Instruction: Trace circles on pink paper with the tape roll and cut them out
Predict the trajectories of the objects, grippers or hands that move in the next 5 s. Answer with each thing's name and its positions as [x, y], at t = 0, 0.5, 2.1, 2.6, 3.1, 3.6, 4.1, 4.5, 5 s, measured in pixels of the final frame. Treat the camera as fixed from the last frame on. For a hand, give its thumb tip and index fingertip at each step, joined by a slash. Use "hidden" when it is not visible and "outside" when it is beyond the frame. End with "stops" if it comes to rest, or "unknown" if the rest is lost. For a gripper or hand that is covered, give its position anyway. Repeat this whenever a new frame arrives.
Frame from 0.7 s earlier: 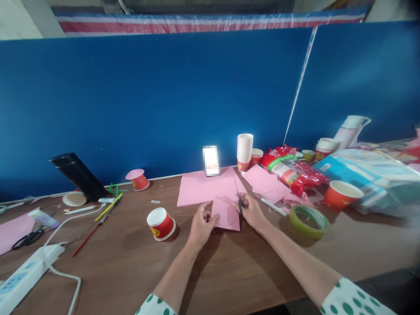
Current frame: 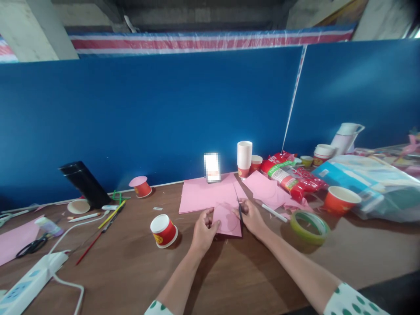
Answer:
small pink paper square with traced circle: [227, 219] [226, 219] [226, 213] [226, 213] [226, 213] [216, 204] [212, 201] [207, 196] [208, 193]
black-handled scissors: [240, 209] [238, 205] [240, 203] [238, 205] [241, 203] [231, 191] [231, 197] stops
right hand: [234, 211]/[237, 202] [234, 211]/[237, 201] [237, 209]/[239, 197] [237, 210]/[239, 198] [237, 206]/[240, 196] [226, 198]/[228, 186] [224, 201]/[225, 194] [226, 205]/[225, 192] [227, 199]/[227, 190]

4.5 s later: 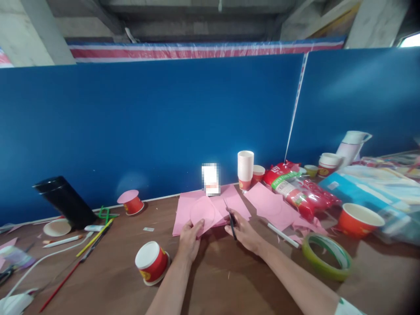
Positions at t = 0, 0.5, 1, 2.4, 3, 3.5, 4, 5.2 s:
right hand: [227, 228]/[226, 211] [228, 219]/[227, 207] stops

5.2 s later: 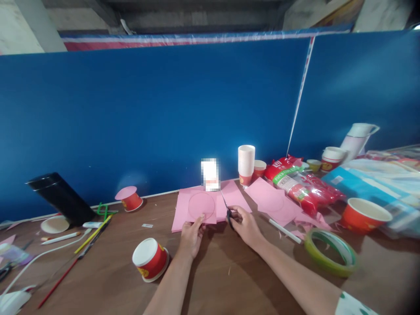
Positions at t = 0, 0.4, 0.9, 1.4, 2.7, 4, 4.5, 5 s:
right hand: [227, 218]/[226, 209] [228, 217]/[226, 209] [222, 224]/[222, 212] [221, 225]/[220, 215] stops

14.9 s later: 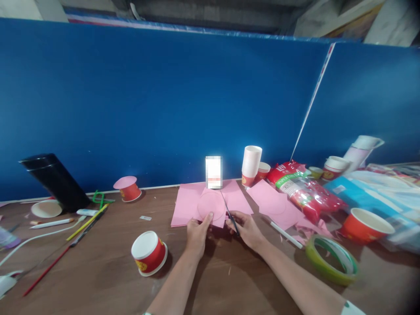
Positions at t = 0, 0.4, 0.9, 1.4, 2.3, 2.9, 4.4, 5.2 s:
black-handled scissors: [229, 214] [229, 213] [229, 214] [229, 214] [230, 214] [229, 214] [236, 208] [235, 208]
right hand: [226, 221]/[224, 215] [226, 221]/[223, 215] [226, 221]/[223, 215] [226, 221]/[223, 215] [226, 221]/[224, 215] [227, 221]/[223, 215] [234, 213]/[237, 209] [234, 213]/[235, 207]

